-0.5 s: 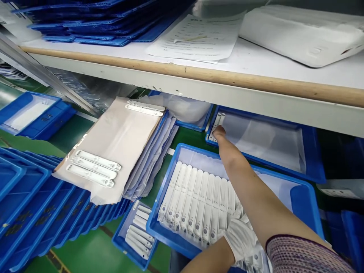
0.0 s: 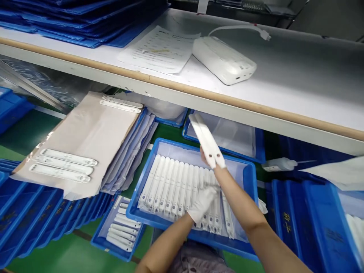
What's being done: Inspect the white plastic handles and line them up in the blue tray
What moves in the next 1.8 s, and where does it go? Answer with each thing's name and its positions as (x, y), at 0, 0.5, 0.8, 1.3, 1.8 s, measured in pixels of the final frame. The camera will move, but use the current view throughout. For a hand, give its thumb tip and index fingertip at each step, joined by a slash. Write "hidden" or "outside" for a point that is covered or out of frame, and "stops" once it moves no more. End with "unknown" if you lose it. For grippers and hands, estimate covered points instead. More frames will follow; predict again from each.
pair of white plastic handles: (195, 146) (206, 206) (215, 213) (224, 212) (225, 207)
left hand: (211, 183)/(219, 182) (183, 163)/(215, 159) (234, 210)/(223, 166) (235, 216)/(233, 184) (224, 221)/(227, 202)

